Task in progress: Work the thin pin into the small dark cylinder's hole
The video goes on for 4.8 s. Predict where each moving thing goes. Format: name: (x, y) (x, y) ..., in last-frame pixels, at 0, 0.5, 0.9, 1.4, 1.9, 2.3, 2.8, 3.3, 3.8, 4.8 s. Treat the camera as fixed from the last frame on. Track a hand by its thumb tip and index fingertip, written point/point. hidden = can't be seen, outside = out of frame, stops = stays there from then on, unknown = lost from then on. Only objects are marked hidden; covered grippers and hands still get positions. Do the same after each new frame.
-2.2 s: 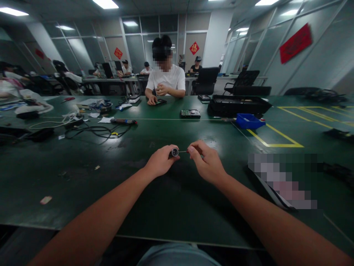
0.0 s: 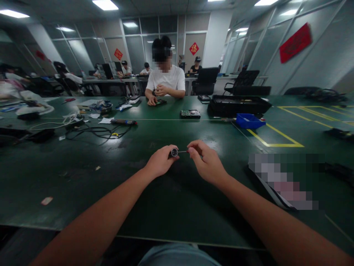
small dark cylinder with silver rim: (174, 153) (173, 154) (174, 155) (175, 156) (175, 158) (175, 157) (174, 153) (174, 154) (175, 155) (179, 159)
thin pin-like screwdriver with red handle: (188, 151) (194, 147) (191, 147) (191, 148) (191, 151) (191, 152) (185, 163) (187, 165) (191, 155) (191, 155)
small round dark insert: hidden hidden hidden hidden hidden (180, 167) (180, 163) (181, 159) (181, 154) hidden
left hand: (178, 157)/(179, 151) (177, 158)/(179, 152) (178, 160)/(179, 153) (177, 161)/(180, 155) (176, 162)/(180, 155) (176, 162)/(180, 155) (176, 157)/(178, 150) (177, 158)/(178, 151) (179, 159)/(182, 154) (182, 163)/(184, 160)
right hand: (190, 149)/(188, 149) (201, 136)/(199, 141) (194, 142)/(193, 144) (195, 143)/(193, 144) (194, 144)/(193, 146) (193, 145)/(192, 148) (180, 168)/(182, 165) (185, 168)/(181, 169) (185, 156)/(181, 155) (183, 156)/(182, 153)

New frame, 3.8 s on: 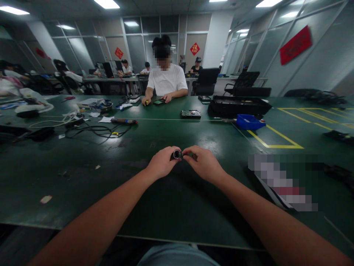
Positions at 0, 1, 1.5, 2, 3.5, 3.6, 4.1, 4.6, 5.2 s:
right hand: (186, 156)/(182, 155) (183, 156)/(183, 153) (189, 151)/(187, 149) (200, 141)/(195, 140) (186, 152)/(192, 152) (187, 152)/(190, 149) (190, 151)/(187, 150) (190, 150)/(188, 146) (194, 145)/(193, 141)

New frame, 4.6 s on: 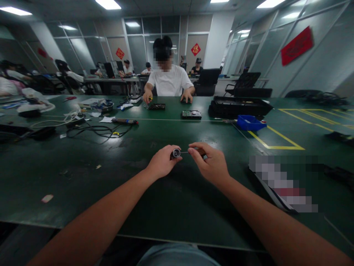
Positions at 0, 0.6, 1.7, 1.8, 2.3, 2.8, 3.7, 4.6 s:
thin pin-like screwdriver with red handle: (188, 152) (190, 150) (191, 148) (189, 150) (189, 151) (195, 146) (189, 150) (194, 146)
right hand: (190, 150)/(188, 147) (194, 145)/(194, 141) (195, 144)/(194, 145) (191, 147)/(196, 151) (192, 149)/(189, 149) (204, 137)/(201, 142) (191, 149)/(189, 149) (203, 139)/(199, 141)

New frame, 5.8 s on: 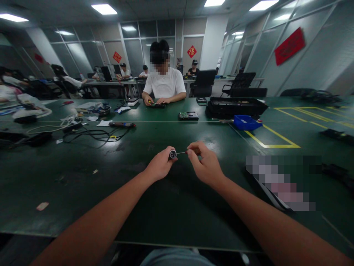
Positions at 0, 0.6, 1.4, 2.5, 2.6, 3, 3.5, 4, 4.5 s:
small dark cylinder with silver rim: (173, 154) (173, 155) (172, 155) (174, 156) (174, 156) (176, 156) (177, 159) (178, 160) (174, 154)
thin pin-like screwdriver with red handle: (186, 151) (192, 149) (192, 149) (194, 171) (192, 169) (191, 158) (189, 159) (189, 156) (189, 150)
small round dark insert: hidden hidden (190, 171) hidden hidden (181, 156) hidden hidden hidden
left hand: (176, 159)/(175, 156) (175, 158)/(176, 156) (173, 159)/(175, 157) (175, 160)/(176, 158) (176, 160)/(176, 157) (179, 160)/(181, 157) (181, 162)/(184, 158) (179, 163)/(185, 158) (176, 158)/(177, 155)
right hand: (189, 150)/(187, 150) (199, 138)/(195, 145) (199, 141)/(195, 145) (197, 175)/(192, 180) (193, 171)/(185, 175) (184, 158)/(177, 154) (182, 158)/(177, 157) (181, 158)/(182, 154) (187, 151)/(181, 148)

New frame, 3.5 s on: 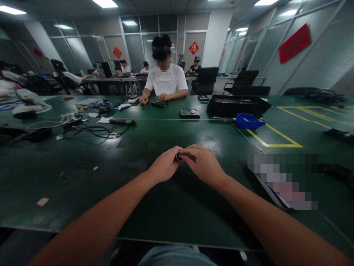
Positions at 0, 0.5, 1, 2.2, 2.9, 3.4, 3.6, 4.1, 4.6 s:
thin pin-like screwdriver with red handle: (191, 157) (191, 154) (191, 148) (187, 152) (186, 151) (191, 147) (191, 146) (188, 148) (184, 153)
left hand: (182, 159)/(186, 156) (180, 161)/(186, 156) (177, 156)/(178, 153) stops
right hand: (184, 156)/(179, 154) (183, 156)/(183, 152) (189, 149)/(183, 146) (188, 146)/(200, 160) (188, 150)/(185, 150) (200, 137)/(197, 142) (201, 137)/(198, 141) (192, 143)/(193, 147) (185, 152)/(197, 159)

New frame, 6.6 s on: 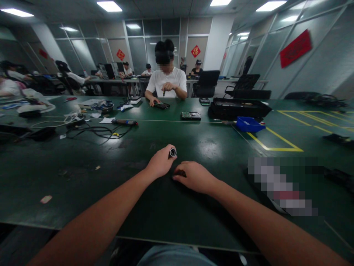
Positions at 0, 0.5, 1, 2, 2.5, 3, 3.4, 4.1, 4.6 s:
small dark cylinder with silver rim: (173, 153) (176, 155) (179, 158) (173, 151) (174, 152) (174, 152) (174, 153) stops
thin pin-like screwdriver with red handle: (181, 173) (188, 160) (192, 156) (190, 150) (189, 148) (190, 148) (188, 154) (188, 153) (195, 148)
small round dark insert: (177, 167) (178, 159) hidden hidden hidden hidden hidden hidden (182, 158)
left hand: (176, 157)/(176, 153) (178, 160)/(181, 156) (183, 162)/(186, 158) (177, 155)/(177, 152) (178, 156)/(178, 152) (179, 156)/(178, 153) (178, 157)/(178, 153) (178, 158)/(179, 155) (180, 160)/(180, 156)
right hand: (176, 177)/(174, 176) (181, 161)/(178, 161) (184, 156)/(183, 154) (186, 153)/(184, 152) (197, 145)/(194, 141) (197, 144)/(196, 143) (190, 150)/(200, 162) (191, 152)/(187, 147) (205, 138)/(202, 143)

